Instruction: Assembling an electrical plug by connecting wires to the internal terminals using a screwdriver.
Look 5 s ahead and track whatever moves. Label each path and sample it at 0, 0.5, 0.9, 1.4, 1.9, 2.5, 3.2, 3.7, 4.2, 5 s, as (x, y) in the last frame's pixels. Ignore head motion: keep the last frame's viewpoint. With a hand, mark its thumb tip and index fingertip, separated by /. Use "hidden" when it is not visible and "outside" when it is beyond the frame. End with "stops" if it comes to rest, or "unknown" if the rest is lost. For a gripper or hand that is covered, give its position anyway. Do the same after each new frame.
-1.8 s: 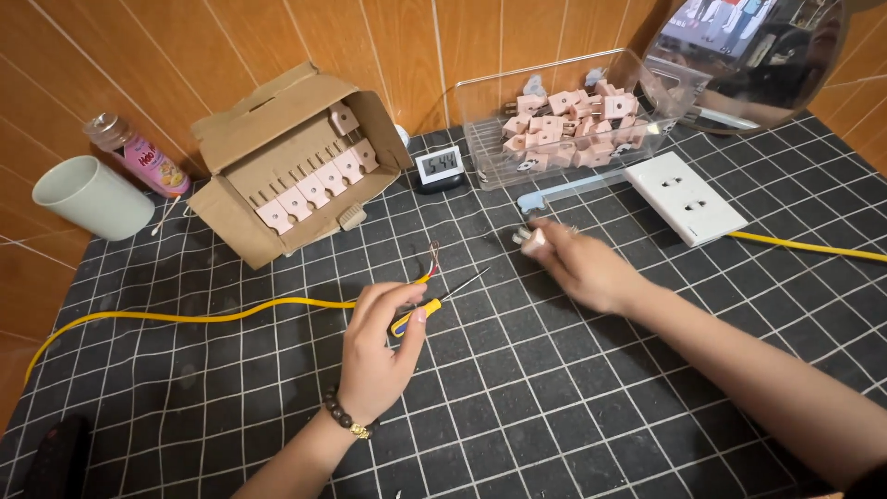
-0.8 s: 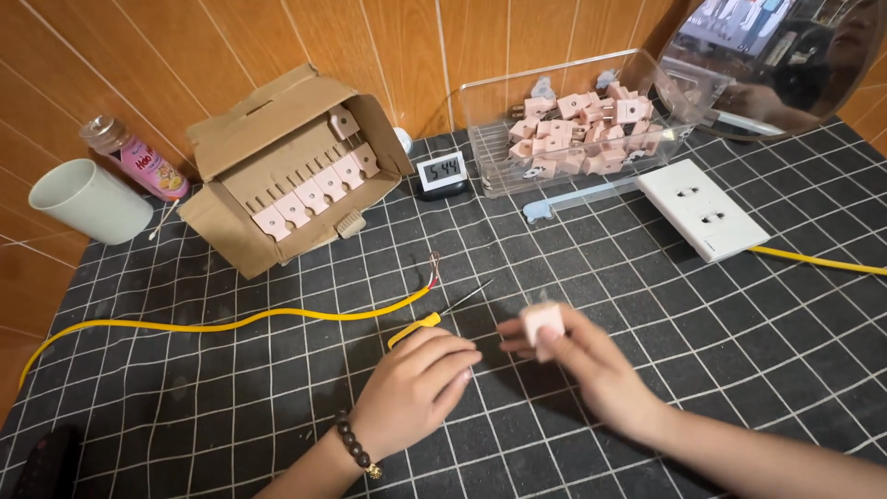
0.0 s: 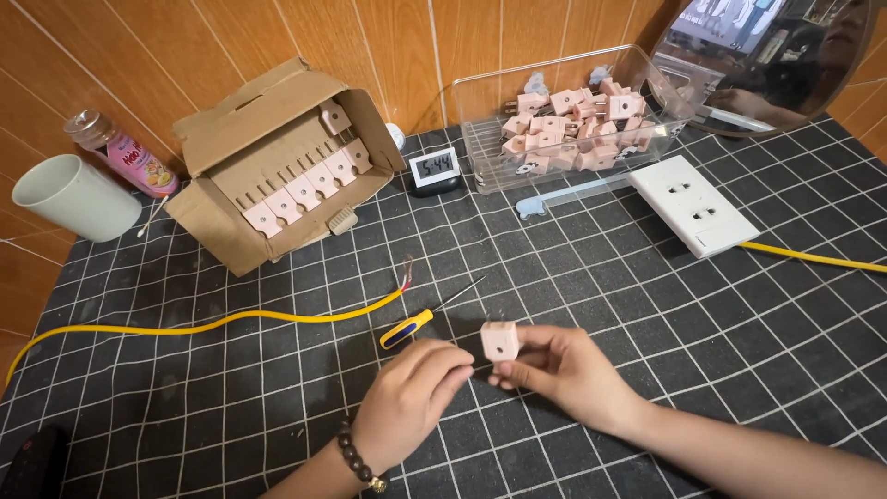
pink electrical plug: (499, 341) (486, 366) (481, 379) (484, 378) (512, 330) (554, 277) (538, 293) (529, 298) stops
yellow and blue screwdriver: (421, 319) (421, 319) (421, 319) (421, 319) (426, 316) (426, 321) (448, 370) (453, 368) (441, 352) (434, 352)
left hand: (470, 373)/(468, 361) (483, 388)/(484, 381) (498, 406)/(469, 329) (494, 397)/(490, 374) (429, 340)/(433, 310) (433, 337)/(426, 302) (436, 388)/(447, 354) (448, 376)/(456, 356) (436, 366)/(455, 350) (423, 365)/(424, 322)
right hand: (499, 376)/(483, 342) (492, 399)/(470, 374) (488, 415)/(467, 392) (490, 416)/(473, 401) (512, 359)/(495, 340) (552, 304)/(538, 276) (535, 317)/(517, 295) (527, 329)/(520, 295) stops

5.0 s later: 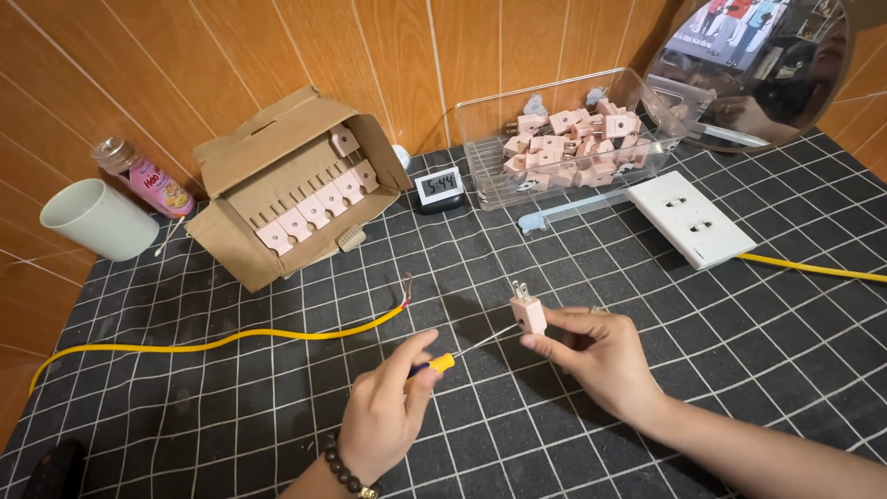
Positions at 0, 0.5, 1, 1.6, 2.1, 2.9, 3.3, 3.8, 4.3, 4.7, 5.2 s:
yellow and blue screwdriver: (441, 363) (446, 356) (442, 366) (453, 376) (444, 373) (435, 350) (454, 376) stops
left hand: (430, 375)/(430, 334) (448, 371)/(452, 356) (445, 386)/(435, 340) (458, 391)/(462, 385) (453, 390)/(444, 344) (442, 367)/(440, 335) (451, 390)/(461, 365) (444, 376)/(471, 384) (457, 384)/(453, 355) (446, 374)/(486, 377) (456, 381)/(456, 359)
right hand: (528, 346)/(524, 313) (526, 342)/(525, 308) (521, 348)/(514, 311) (522, 344)/(516, 308) (523, 346)/(517, 308) (540, 322)/(527, 309) (538, 329)/(527, 309) (537, 341)/(531, 301) (530, 345)/(531, 306) (537, 343)/(545, 298) (532, 340)/(524, 307)

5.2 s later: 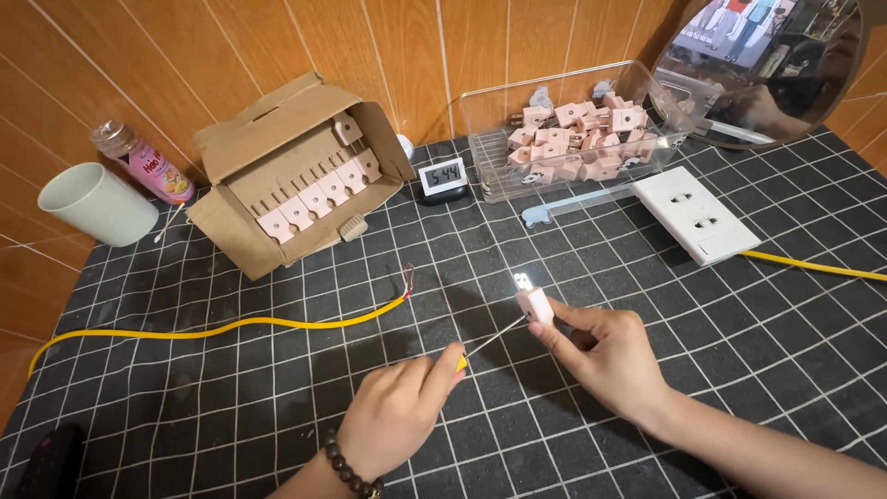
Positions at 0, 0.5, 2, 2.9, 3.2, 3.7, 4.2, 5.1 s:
pink electrical plug: (535, 305) (543, 316) (516, 333) (536, 302) stops
yellow and blue screwdriver: (459, 363) (468, 379) (462, 375) (445, 349) stops
left hand: (460, 372)/(459, 350) (464, 378)/(493, 401) (471, 383)/(456, 375) (436, 351)/(449, 333) (447, 362)/(449, 345) (430, 351)/(450, 343) (443, 356)/(449, 345) (427, 354)/(426, 315)
right hand: (536, 333)/(529, 299) (541, 350)/(553, 310) (522, 356)/(517, 327) (540, 329)/(540, 295) stops

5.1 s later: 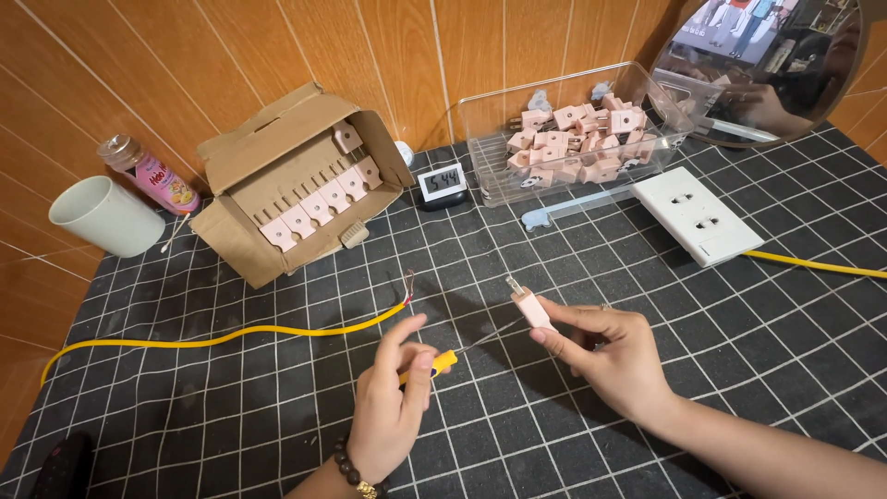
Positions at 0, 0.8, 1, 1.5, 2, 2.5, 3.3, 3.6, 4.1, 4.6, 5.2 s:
pink electrical plug: (531, 309) (530, 309) (532, 308) (536, 305) (531, 335) (531, 349) (548, 301) (548, 311) (579, 278) (568, 291) (567, 293)
left hand: (426, 360)/(425, 321) (432, 360)/(432, 321) (447, 367)/(438, 336) (441, 357)/(448, 325) (464, 373)/(467, 346) (466, 378)/(471, 354) (465, 378)/(469, 358) (464, 377)/(470, 360) (443, 366)/(454, 345) stops
right hand: (538, 339)/(535, 303) (537, 339)/(534, 303) (539, 337)/(538, 301) (542, 334)/(541, 297) (530, 350)/(521, 324) (522, 363)/(530, 337) (553, 315)/(554, 296) (544, 322)/(556, 313) (566, 293)/(585, 280) (565, 310)/(555, 264) (562, 308)/(552, 287)

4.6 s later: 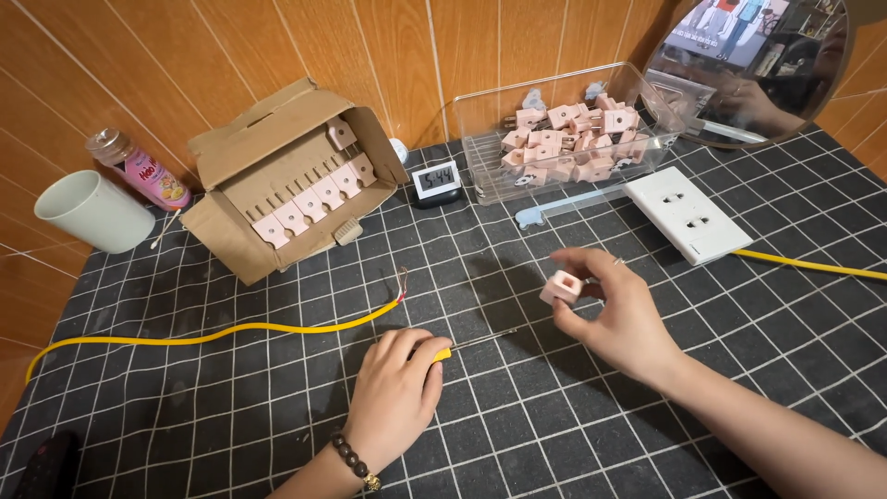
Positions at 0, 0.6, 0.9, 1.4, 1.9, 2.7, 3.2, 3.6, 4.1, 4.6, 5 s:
pink electrical plug: (561, 288) (560, 290) (553, 285) (554, 290) (548, 294) (533, 307) (463, 310) (417, 252) (368, 191) (328, 141) (328, 141)
left hand: (436, 364)/(449, 347) (439, 364)/(450, 346) (439, 364)/(450, 346) (439, 365)/(450, 347) (439, 365)/(450, 347) (456, 369)/(461, 343) (460, 317)/(457, 303) (314, 178)/(331, 152) (323, 154)/(330, 152) (434, 161)/(435, 140) (548, 131)/(556, 142)
right hand: (558, 307)/(549, 262) (555, 306)/(545, 285) (549, 300)/(562, 288) (543, 305)/(562, 291) (542, 307)/(552, 289) (540, 326)/(545, 303) (520, 378)/(519, 324) (515, 384)/(507, 365) (514, 393)/(509, 381) (513, 398)/(508, 387) (517, 392)/(518, 384)

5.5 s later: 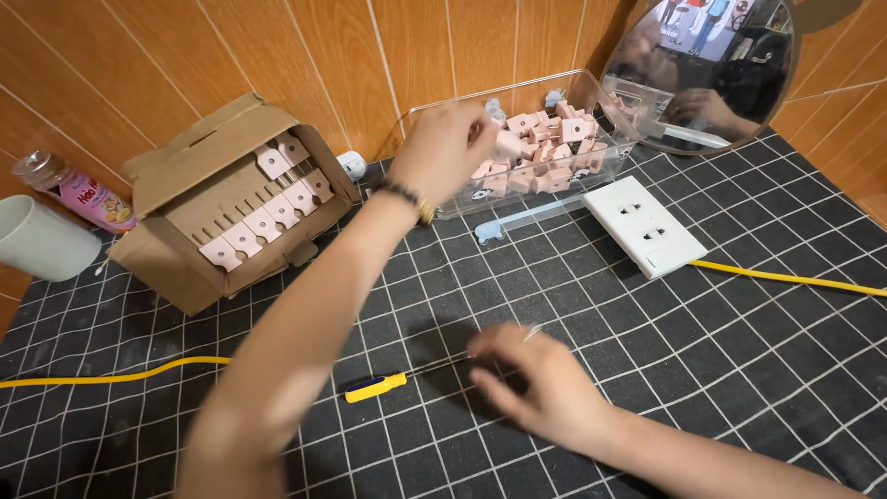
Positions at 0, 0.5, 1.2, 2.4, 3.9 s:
yellow and blue screwdriver: (394, 381) (394, 381) (401, 389) (382, 396) (389, 386)
pink electrical plug: hidden (478, 368) (490, 313) (478, 326) (481, 326)
left hand: (492, 125)/(487, 147) (425, 374)/(427, 346) (412, 398)/(408, 371) (396, 399)/(397, 375) (390, 398)/(389, 369)
right hand: (476, 376)/(471, 354) (469, 388)/(451, 386) (509, 312)/(466, 299) (491, 337)/(467, 326) (494, 330)/(456, 325)

